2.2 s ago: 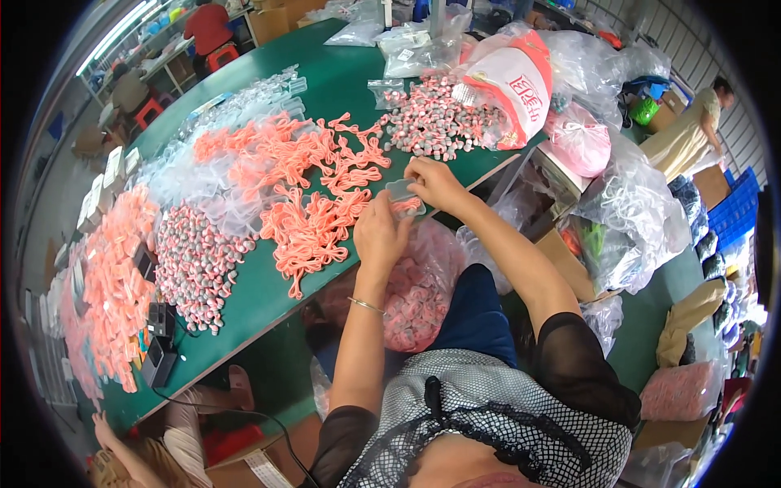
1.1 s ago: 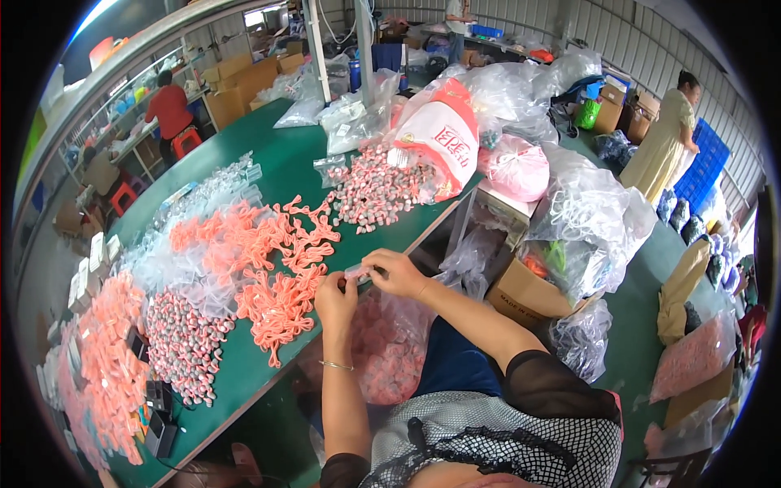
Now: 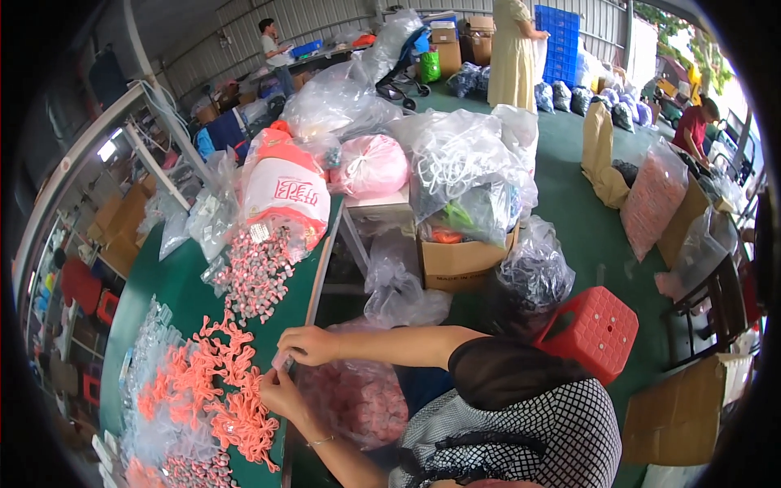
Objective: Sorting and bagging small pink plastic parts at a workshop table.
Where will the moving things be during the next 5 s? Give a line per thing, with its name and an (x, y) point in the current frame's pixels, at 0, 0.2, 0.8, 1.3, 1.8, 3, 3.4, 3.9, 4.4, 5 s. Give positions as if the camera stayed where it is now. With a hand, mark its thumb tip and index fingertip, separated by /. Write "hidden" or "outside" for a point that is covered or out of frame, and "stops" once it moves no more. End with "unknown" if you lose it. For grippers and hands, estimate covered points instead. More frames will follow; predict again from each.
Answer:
small clear plastic case with pink parts: (282, 360) (283, 359) (275, 365) (283, 359) (279, 352) (294, 346) (283, 360) (283, 366) (288, 359) (285, 356)
left hand: (280, 367)/(275, 370) (280, 366)/(276, 370) (276, 370)/(252, 363) (288, 362)/(269, 361) (280, 364)/(262, 363) (298, 353)/(278, 346) (288, 368)/(269, 362) (289, 376)/(270, 368) (297, 367)/(276, 361) (291, 369)/(273, 366)
right hand: (290, 352)/(285, 351) (291, 351)/(286, 349) (283, 360)/(278, 358) (612, 203)/(619, 196) (733, 249)/(756, 254) (640, 299)/(657, 288) (422, 352)/(407, 345) (303, 328)/(285, 323) (297, 343)/(281, 340) (297, 345)/(285, 341)

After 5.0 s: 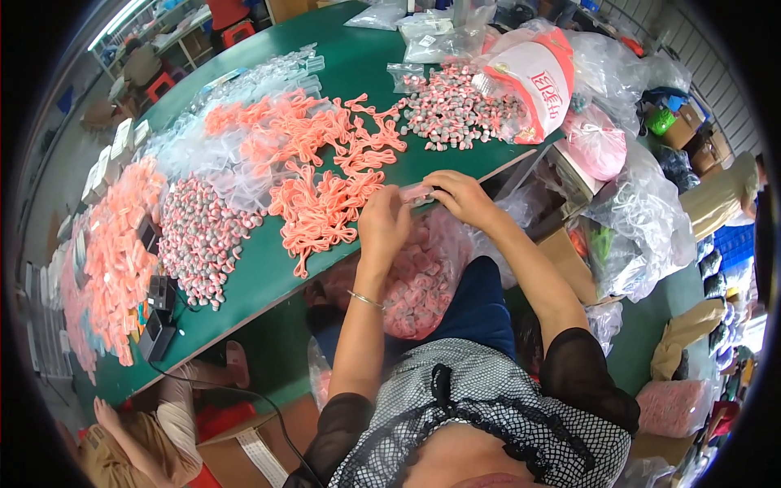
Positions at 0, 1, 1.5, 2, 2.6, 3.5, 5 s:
small clear plastic case with pink parts: (415, 193) (416, 192) (416, 194) (417, 194) (419, 197) (427, 230) (434, 244)
left hand: (408, 207)/(396, 189) (416, 217)/(403, 196) (409, 207)/(404, 203) (406, 203)/(399, 189) (408, 204)/(409, 193) (422, 236)/(416, 224) (425, 242)/(424, 243)
right hand: (434, 194)/(428, 182) (434, 196)/(427, 183) (435, 199)/(427, 185) (437, 199)/(427, 184) (435, 204)/(426, 186) (431, 237)/(429, 222) (431, 249)/(432, 241)

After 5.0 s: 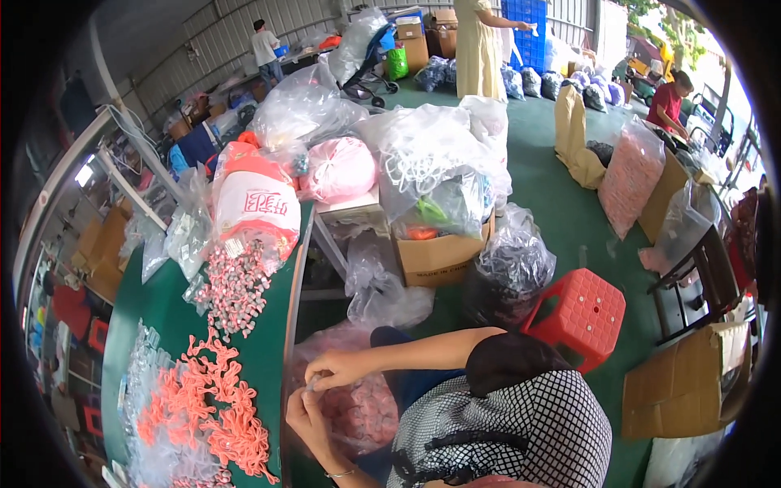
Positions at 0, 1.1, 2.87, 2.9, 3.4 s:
left hand: (305, 392)/(311, 390) (329, 399)/(321, 395) (220, 450)/(220, 459) (220, 449)/(219, 458) (207, 462)/(201, 462)
right hand: (314, 390)/(312, 384) (356, 396)/(352, 396) (282, 426)/(277, 429) (283, 425)/(277, 428) (282, 411)/(276, 414)

